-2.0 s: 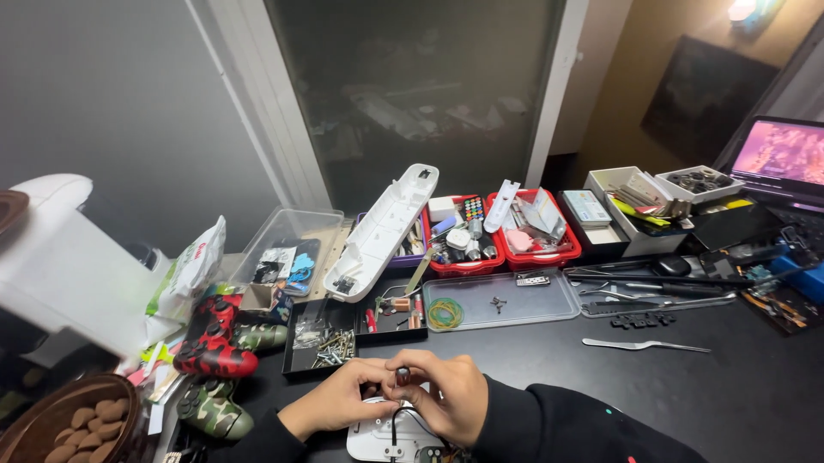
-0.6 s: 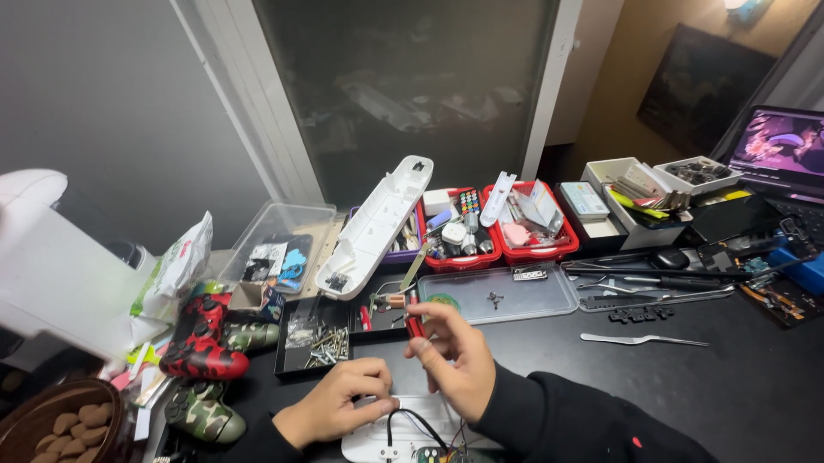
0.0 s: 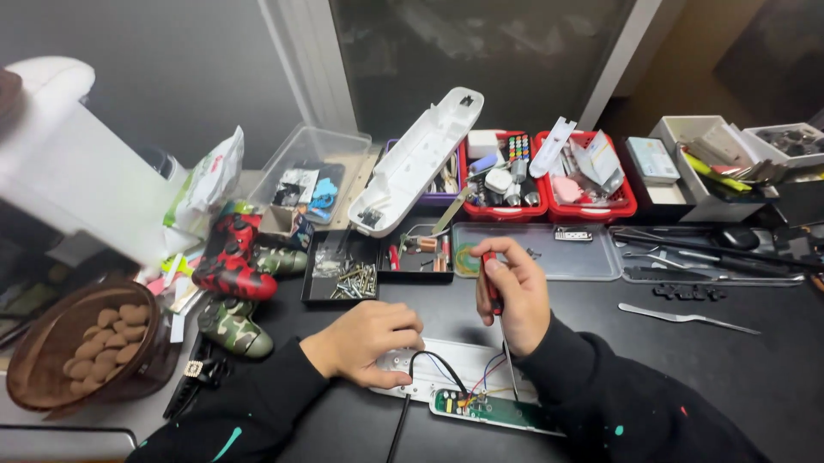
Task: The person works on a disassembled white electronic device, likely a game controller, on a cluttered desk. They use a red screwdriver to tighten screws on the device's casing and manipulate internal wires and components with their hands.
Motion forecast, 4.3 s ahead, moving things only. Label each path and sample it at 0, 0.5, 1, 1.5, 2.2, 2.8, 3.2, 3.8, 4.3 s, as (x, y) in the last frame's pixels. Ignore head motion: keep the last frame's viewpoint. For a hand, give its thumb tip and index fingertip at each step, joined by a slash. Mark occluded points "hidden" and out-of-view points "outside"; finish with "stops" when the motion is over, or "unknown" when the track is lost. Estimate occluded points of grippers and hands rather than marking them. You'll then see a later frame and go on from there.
red-handled screwdriver: (496, 296) (542, 292) (494, 266) hidden hidden (615, 324) (609, 338) (598, 333) (591, 328)
white casing half with circuit board and cord: (466, 383) (479, 385) (480, 390) (482, 379) (450, 295) (430, 158) (426, 147) (431, 165) (423, 171)
empty white casing shell: (417, 161) (417, 161) (417, 161) (428, 154) (587, 165) (529, 257) (522, 267) (506, 252) (501, 247)
left hand: (411, 380)/(416, 350) (405, 411)/(399, 355) (397, 395)/(406, 352) (398, 401)/(430, 337) (379, 339)/(391, 273) (392, 241)/(366, 184) (401, 219)/(373, 175) (406, 234)/(375, 172) (485, 311)/(490, 265)
right hand: (489, 259)/(475, 257) (529, 253)/(527, 236) (458, 259)/(451, 232) (396, 217)/(389, 216) (586, 270)/(562, 268) (524, 358)/(522, 361) (520, 377)/(521, 380) (511, 364)/(510, 371) (508, 357)/(506, 364)

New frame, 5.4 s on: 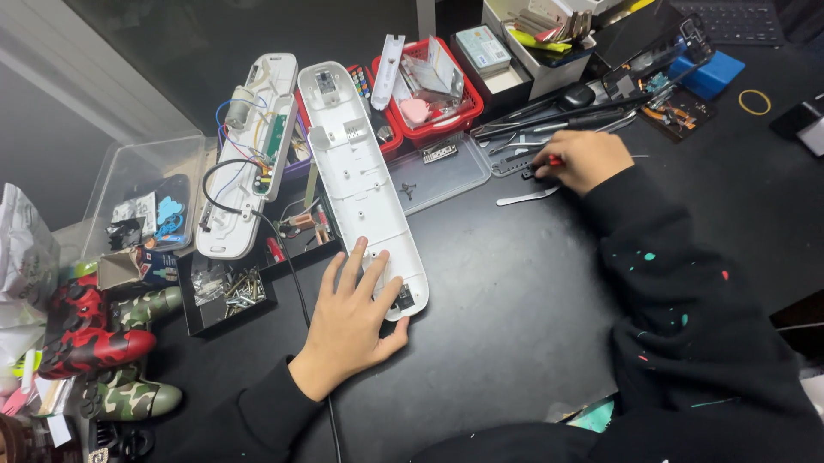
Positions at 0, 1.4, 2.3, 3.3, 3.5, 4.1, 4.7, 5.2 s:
red-handled screwdriver: (558, 161) (470, 229) (496, 205) (477, 247) (453, 299) (441, 301) (445, 294) (530, 185)
small black plastic bracket: (532, 174) (452, 231) (457, 230) (440, 231) (409, 290) (407, 292) (411, 292) (415, 292)
left hand: (412, 319)/(398, 284) (408, 318)/(398, 284) (411, 318)/(401, 283) (420, 315)/(389, 283) (421, 317)/(388, 288) (400, 299)/(389, 293) (398, 298)/(388, 301) (397, 298)/(397, 291)
right hand: (539, 172)/(539, 164) (467, 233)/(468, 225) (489, 206)/(492, 195) (441, 243)/(443, 238) (421, 291)/(421, 290) (418, 295)/(418, 293) (427, 289)/(422, 292) (507, 168)/(493, 160)

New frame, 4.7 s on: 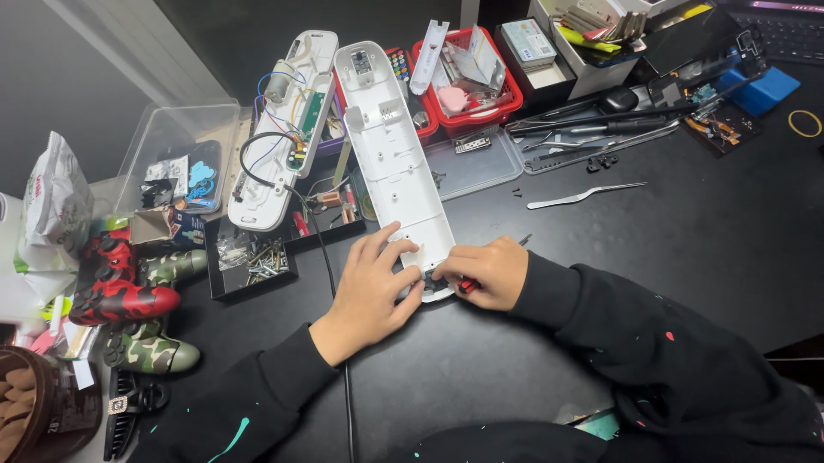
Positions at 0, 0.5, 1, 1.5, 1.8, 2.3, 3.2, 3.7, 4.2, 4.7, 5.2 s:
red-handled screwdriver: (469, 284) (566, 184) (546, 190) (537, 195) (537, 196) (549, 184) (551, 184) (507, 242) (518, 219) (531, 193) (553, 187)
empty white casing shell: (394, 167) (395, 169) (397, 167) (401, 184) (407, 213) (414, 212) stops
small black plastic bracket: (434, 279) (438, 279) (439, 277) (438, 290) (443, 322) (443, 322) (443, 322) (443, 322) (443, 322) (443, 322) (452, 319)
left hand: (422, 283)/(411, 285) (421, 283)/(421, 276) (424, 286)/(430, 280) (424, 301)/(424, 291) (418, 308)/(402, 301) outside outside (28, 336)/(39, 322) (454, 322)/(445, 319) (425, 306)/(426, 310) (456, 341)/(441, 327)
right hand: (451, 277)/(445, 280) (544, 164)/(532, 155) (521, 191)/(524, 183) (521, 200)/(520, 189) (520, 199)/(520, 192) (527, 183)/(525, 179) (529, 184)/(527, 179) (479, 231)/(444, 205) outside (506, 176)/(468, 156) (531, 208)/(528, 187)

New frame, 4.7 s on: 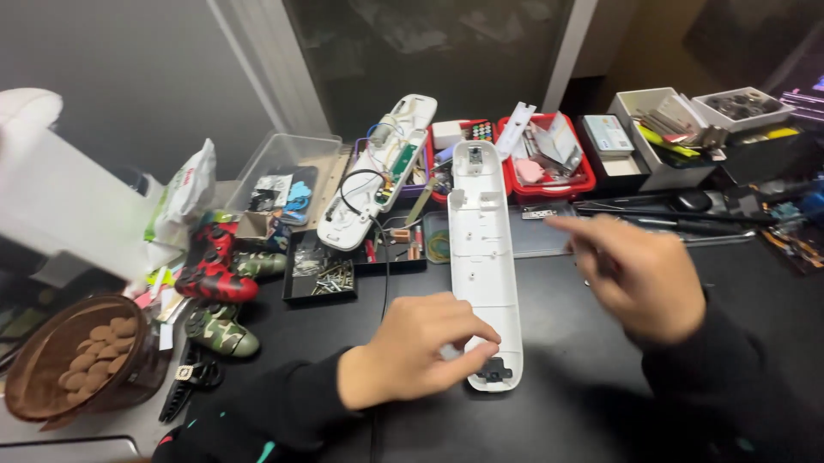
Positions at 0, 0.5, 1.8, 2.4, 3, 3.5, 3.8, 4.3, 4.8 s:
red-handled screwdriver: (605, 266) (617, 269) (601, 272) (596, 271) (560, 302) (526, 327) (524, 332) (522, 329) (528, 333)
empty white casing shell: (484, 264) (484, 260) (484, 241) (486, 233) (481, 213) stops
small black plastic bracket: (493, 370) (500, 371) (503, 349) (503, 341) (497, 322) stops
left hand: (492, 344)/(491, 348) (504, 391)/(491, 374) (511, 367)/(501, 349) (510, 356)/(499, 342) (501, 336)/(492, 323) stops
right hand: (582, 246)/(551, 222) (591, 284)/(590, 264) (591, 271)/(579, 262) (588, 267)/(583, 264) (539, 287)/(542, 287) (515, 317)/(521, 322) (517, 320)/(522, 325) (512, 319)/(520, 320) (513, 326)/(524, 327)

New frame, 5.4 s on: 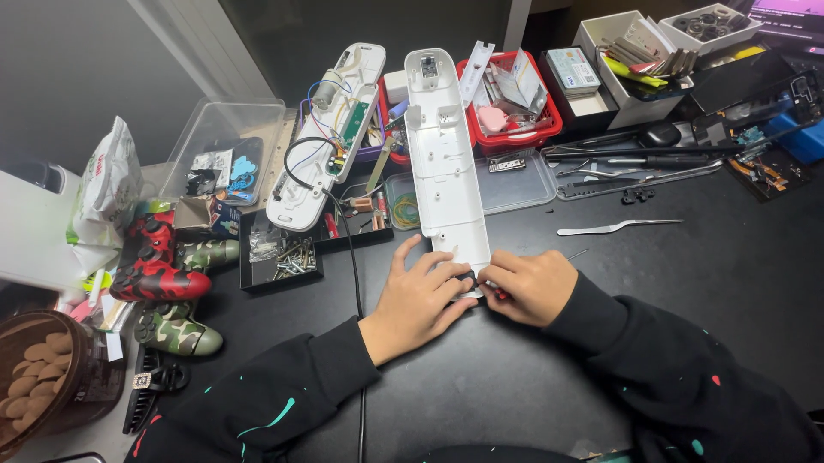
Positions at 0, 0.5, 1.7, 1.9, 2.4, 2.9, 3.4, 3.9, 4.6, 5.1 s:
red-handled screwdriver: (500, 293) (498, 292) (555, 272) (530, 277) (522, 279) (523, 279) (521, 278) (514, 288) stops
left hand: (474, 297)/(464, 286) (475, 297)/(466, 285) (476, 298)/(475, 284) (477, 298)/(476, 283) (477, 296)/(476, 284) (476, 296)/(475, 283) (477, 296)/(476, 283) (478, 298)/(476, 284) stops
right hand: (484, 287)/(494, 286) (484, 286)/(492, 287) (544, 290)/(544, 262) (519, 295)/(522, 269) (514, 295)/(516, 272) (512, 294)/(516, 269) (500, 293)/(519, 266) (516, 304)/(519, 288) (500, 292)/(517, 278) (513, 289)/(515, 276)

